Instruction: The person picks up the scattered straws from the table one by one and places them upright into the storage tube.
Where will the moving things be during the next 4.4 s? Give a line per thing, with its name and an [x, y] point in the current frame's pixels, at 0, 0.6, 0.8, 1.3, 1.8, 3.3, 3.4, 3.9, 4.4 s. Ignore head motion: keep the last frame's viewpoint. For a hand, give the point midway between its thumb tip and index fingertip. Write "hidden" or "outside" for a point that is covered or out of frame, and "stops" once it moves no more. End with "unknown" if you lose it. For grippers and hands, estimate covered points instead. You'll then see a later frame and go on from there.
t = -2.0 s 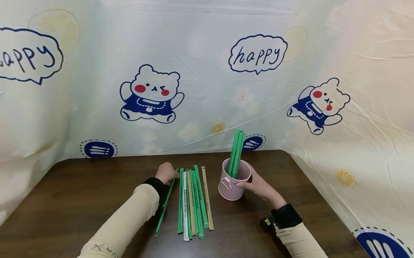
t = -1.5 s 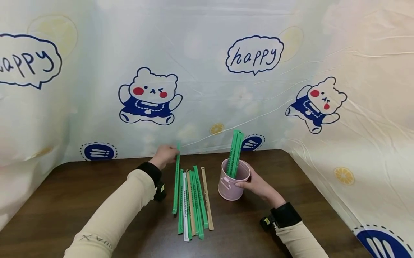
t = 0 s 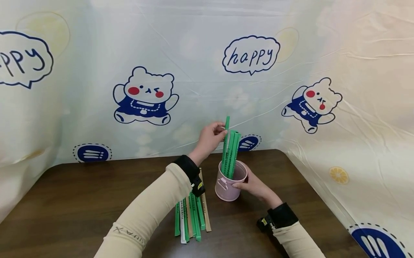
green wrapped straw: [177, 210] [177, 210] [177, 210] [177, 210] [177, 210] [159, 201] [159, 198] [168, 179] [193, 147]
left hand: [221, 129] [223, 142] [222, 143] [206, 145] [174, 166] [167, 176] [166, 172] [174, 151] [196, 120]

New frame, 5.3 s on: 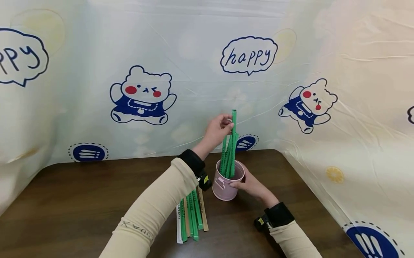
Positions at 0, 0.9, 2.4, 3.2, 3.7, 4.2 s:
green wrapped straw: [234, 144] [237, 156] hidden hidden hidden hidden
white wrapped straw: [179, 211] [179, 211] [179, 211] [175, 210] [170, 211] [165, 201]
left hand: [228, 121] [232, 143] [175, 167] [169, 183] [169, 182] [165, 175]

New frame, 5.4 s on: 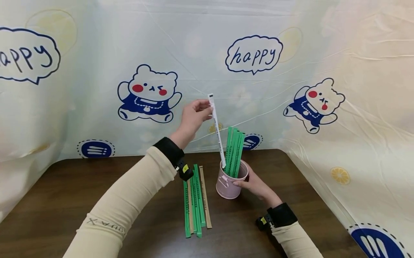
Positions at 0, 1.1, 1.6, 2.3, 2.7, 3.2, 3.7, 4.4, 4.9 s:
white wrapped straw: [217, 130] [228, 151] stops
green wrapped straw: [186, 204] [186, 204] [186, 204] [186, 204] [186, 204] [185, 204] [177, 205] [183, 155] [210, 120]
left hand: [206, 105] [223, 134] [208, 139] [183, 163] [178, 175] [177, 176] [176, 175] [176, 126] [198, 92]

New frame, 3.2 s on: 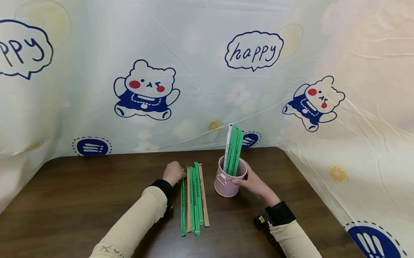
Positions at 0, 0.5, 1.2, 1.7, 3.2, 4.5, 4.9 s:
green wrapped straw: [183, 203] [175, 204] [182, 154] [209, 117] [240, 153] hidden hidden
left hand: [175, 175] [174, 174] [174, 123] [197, 89] [239, 136] [183, 167] [181, 173]

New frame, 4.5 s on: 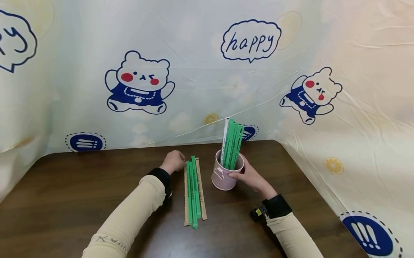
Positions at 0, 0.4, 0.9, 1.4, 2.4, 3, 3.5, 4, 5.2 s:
brown paper-wrapped straw: [186, 194] [184, 193] [183, 194] [177, 192] [209, 116] [226, 138] [221, 141] stops
left hand: [179, 162] [177, 168] [178, 168] [178, 168] [196, 90] [220, 120] [215, 127] [216, 132] [188, 150]

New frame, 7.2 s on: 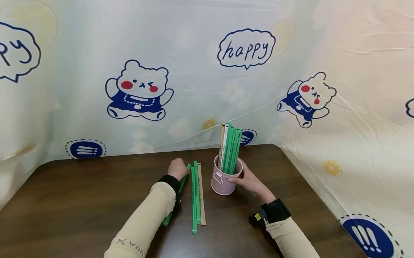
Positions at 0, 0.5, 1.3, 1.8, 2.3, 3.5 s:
green wrapped straw: [179, 193] [181, 183] [208, 122] [220, 139] [220, 146] [221, 147]
left hand: [181, 174] [180, 158] [198, 101] [213, 121] [214, 133] [208, 138]

